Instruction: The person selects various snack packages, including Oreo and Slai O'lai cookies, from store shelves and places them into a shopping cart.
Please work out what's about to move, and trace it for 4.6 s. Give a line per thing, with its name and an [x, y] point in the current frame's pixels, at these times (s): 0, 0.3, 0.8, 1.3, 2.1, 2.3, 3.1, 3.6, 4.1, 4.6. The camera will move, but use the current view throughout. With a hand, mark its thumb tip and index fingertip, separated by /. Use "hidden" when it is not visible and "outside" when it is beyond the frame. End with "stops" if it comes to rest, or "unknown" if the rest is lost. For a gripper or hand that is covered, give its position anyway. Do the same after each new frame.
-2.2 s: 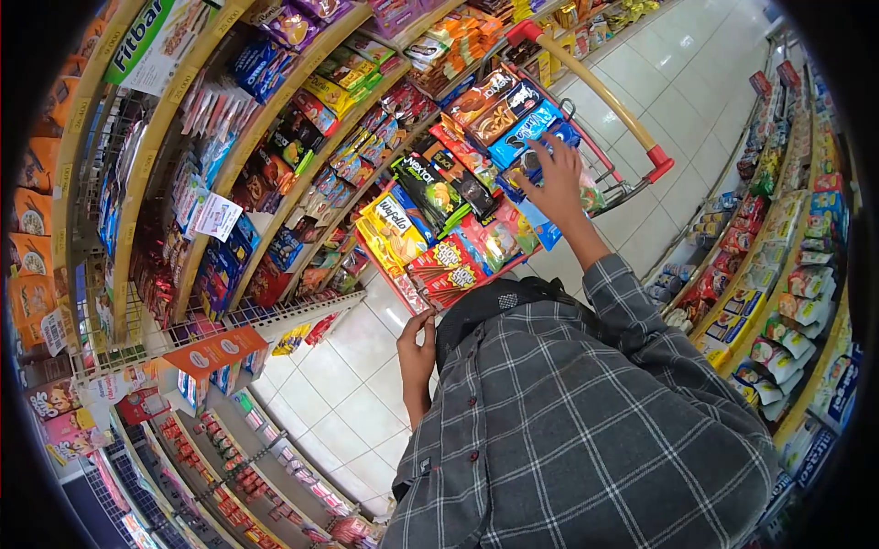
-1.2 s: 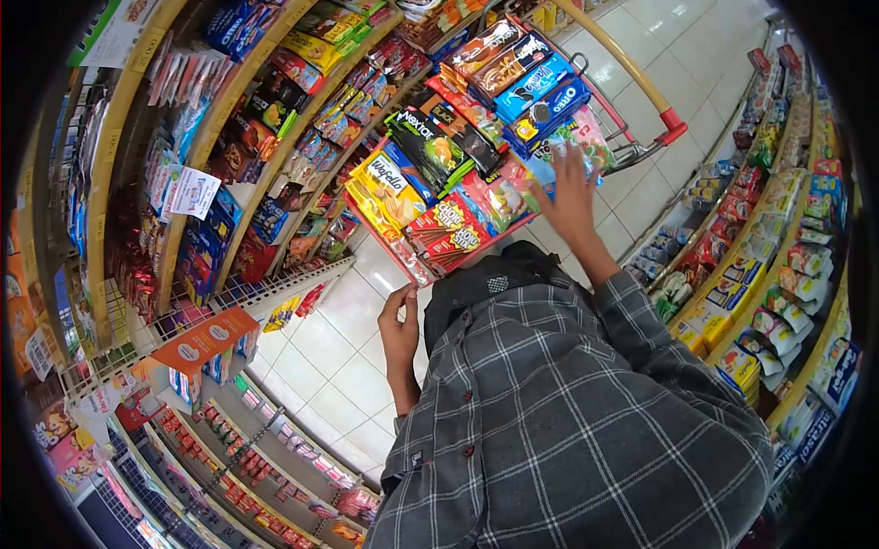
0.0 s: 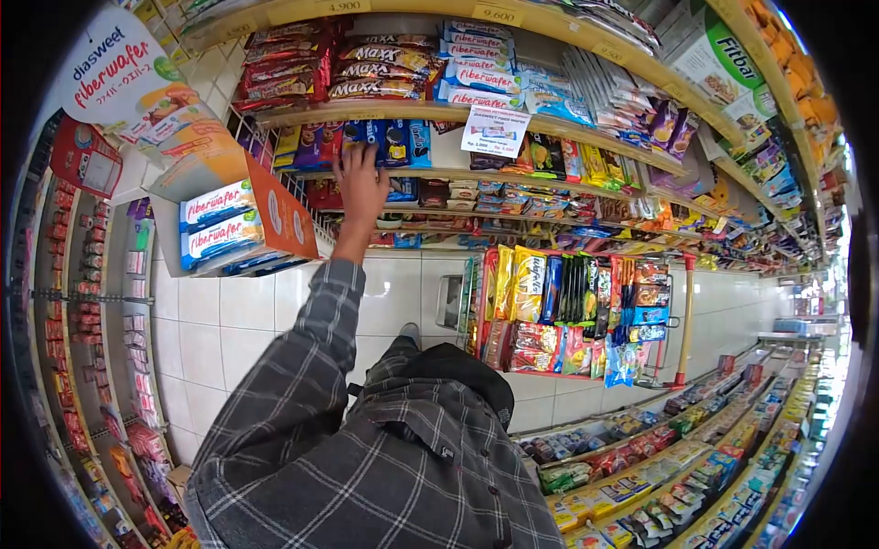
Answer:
dark blue Oreo pack: [375, 140] [375, 140] [375, 140] [375, 140] [368, 141] [369, 139] [375, 137] [374, 138] [507, 320] [561, 378]
left hand: [380, 168]/[377, 148] [378, 164]/[376, 147] [371, 160]/[369, 145] [370, 162]/[367, 146] [375, 163]/[365, 141] [373, 168]/[368, 145] [380, 166]/[376, 146] [376, 167]/[373, 149] [475, 339]/[501, 327] [526, 384]/[528, 382]
right hand: [495, 431]/[494, 429] [504, 425]/[503, 423] [507, 427]/[506, 425] [496, 431]/[493, 431] [499, 429]/[496, 429] [499, 429]/[495, 430] [491, 430]/[490, 426] [491, 427]/[487, 425] [548, 350]/[522, 336] [577, 379]/[570, 370]

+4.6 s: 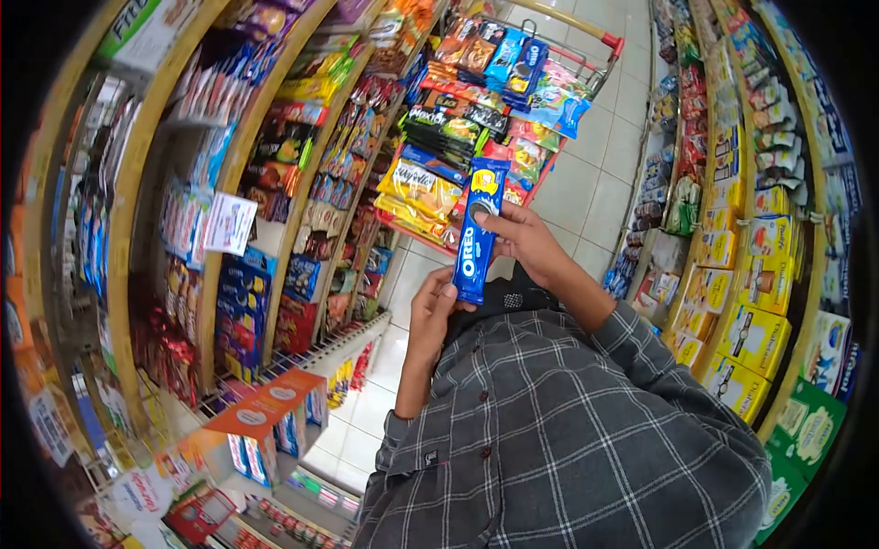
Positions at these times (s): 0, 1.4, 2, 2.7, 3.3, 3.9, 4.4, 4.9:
dark blue Oreo pack: [478, 231] [548, 86] stops
dark blue Oreo pack: hidden hidden hidden [234, 308] [236, 305] [430, 213] [523, 135] [541, 118]
left hand: [454, 283]/[462, 274] [502, 231]/[503, 228] [484, 226]/[481, 223] [272, 310]/[255, 309] [267, 305]/[253, 304] [448, 282]/[441, 260] [527, 183]/[522, 176] [535, 159]/[534, 156]
right hand: [480, 217]/[473, 215] [550, 93]/[555, 71] [549, 94]/[555, 75] [584, 161]/[585, 151] [543, 233]/[539, 226] [442, 213]/[439, 185] [529, 143]/[532, 93] [547, 117]/[544, 84]

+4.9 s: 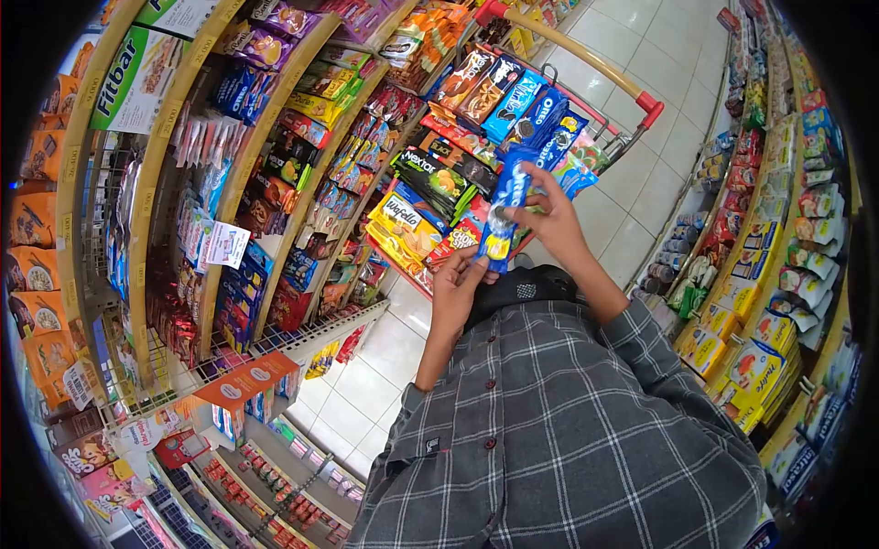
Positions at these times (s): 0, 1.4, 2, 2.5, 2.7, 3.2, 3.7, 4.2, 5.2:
dark blue Oreo pack: [507, 211] [553, 146] [553, 146] [553, 146] [553, 146] [553, 146] [553, 146] hidden hidden
blue and pink strawberry Oreo pack: hidden hidden [232, 310] [266, 349] [328, 363] [341, 330] [461, 246] [553, 148] [554, 143]
left hand: [481, 260]/[486, 253] [296, 310]/[292, 307] [251, 318]/[244, 315] [264, 355]/[259, 355] [326, 386]/[315, 381] [352, 363]/[346, 341] [429, 319]/[426, 299] [429, 308]/[428, 291] [338, 304]/[333, 298]
right hand: [511, 214]/[525, 168] [567, 182]/[571, 161] [508, 301]/[509, 289] [354, 334]/[357, 325] [340, 331]/[338, 331] [339, 341]/[320, 294] [460, 257]/[461, 198] [548, 148]/[566, 117] [557, 146]/[573, 123]

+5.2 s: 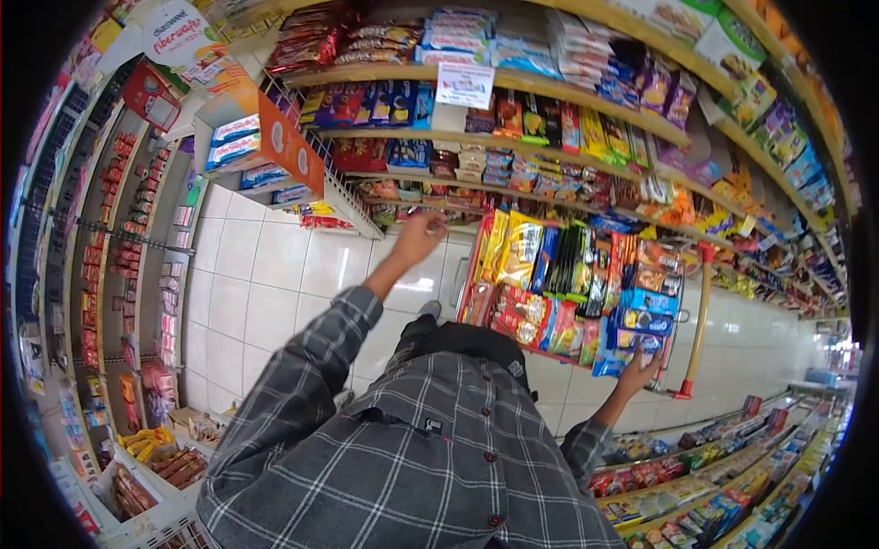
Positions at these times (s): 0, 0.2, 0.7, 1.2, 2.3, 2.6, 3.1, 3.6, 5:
blue and pink strawberry Oreo pack: [383, 103] [383, 103] [383, 103] [376, 101] [510, 292] [585, 322] [603, 348] [596, 346] [638, 340]
left hand: [444, 228]/[445, 219] [389, 160]/[386, 144] [376, 128]/[378, 108] [376, 118]/[377, 114] [459, 337]/[475, 337] [516, 354]/[531, 344] [572, 344]/[578, 329] [590, 312]/[590, 316] [526, 297]/[530, 302]
right hand: [642, 347]/[658, 349] [625, 365]/[639, 364] [550, 380]/[561, 377] [539, 355]/[548, 349] [504, 313]/[525, 288] [577, 337]/[613, 303] [608, 373]/[637, 329] [626, 363]/[630, 340] [635, 342]/[653, 344]

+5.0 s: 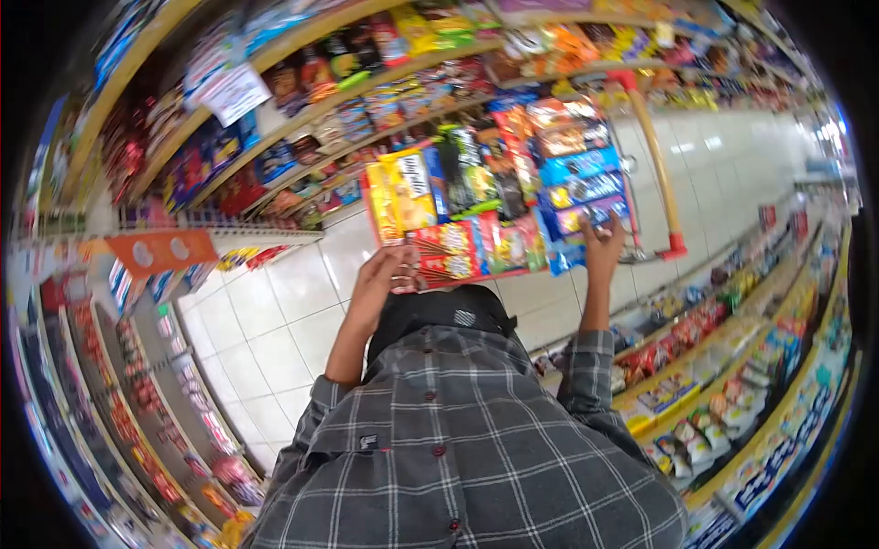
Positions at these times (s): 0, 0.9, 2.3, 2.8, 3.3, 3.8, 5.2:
blue and pink strawberry Oreo pack: hidden [212, 158] [377, 291] [579, 244] [587, 214] stops
left hand: [398, 253]/[411, 251] [205, 168]/[218, 173] [301, 236]/[313, 229] [347, 258]/[353, 250] [397, 300]/[397, 287] [398, 292]/[395, 279] [418, 288]/[412, 276]
right hand: [582, 222]/[609, 212] [477, 298]/[492, 289] [373, 310]/[369, 285] [580, 257]/[600, 249] [590, 224]/[612, 216] [584, 220]/[608, 204] [513, 238]/[516, 222]

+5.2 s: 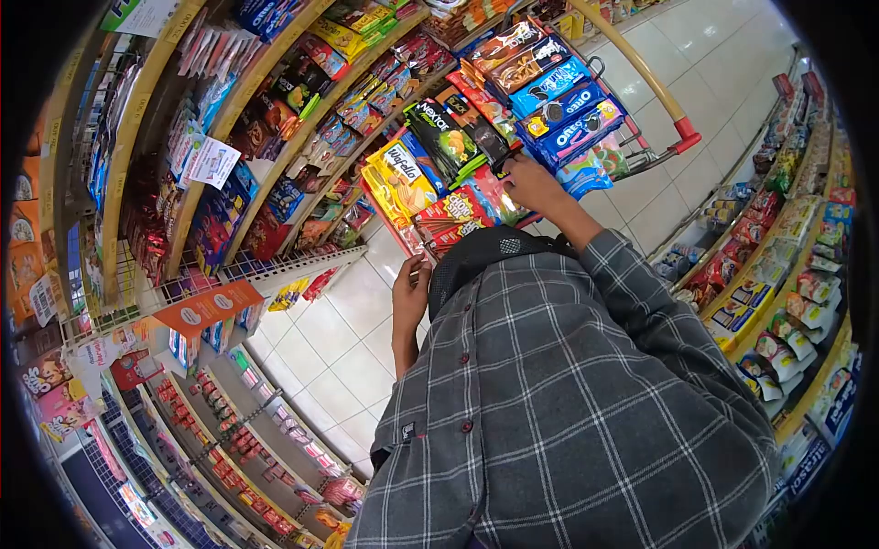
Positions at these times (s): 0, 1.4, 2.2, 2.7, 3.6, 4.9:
purple Slai O'lai cookie pack: hidden [207, 247] [207, 247] [207, 247] [210, 240] [315, 256]
left hand: [428, 265]/[423, 255] [252, 249]/[251, 243] [214, 243]/[202, 245] [219, 241]/[205, 240] [220, 238]/[204, 245] [307, 293]/[304, 273]
right hand: [508, 185]/[506, 169] [497, 298]/[500, 300] [494, 324]/[496, 326] [512, 315]/[517, 310] [483, 322]/[489, 326] [307, 279]/[310, 262]

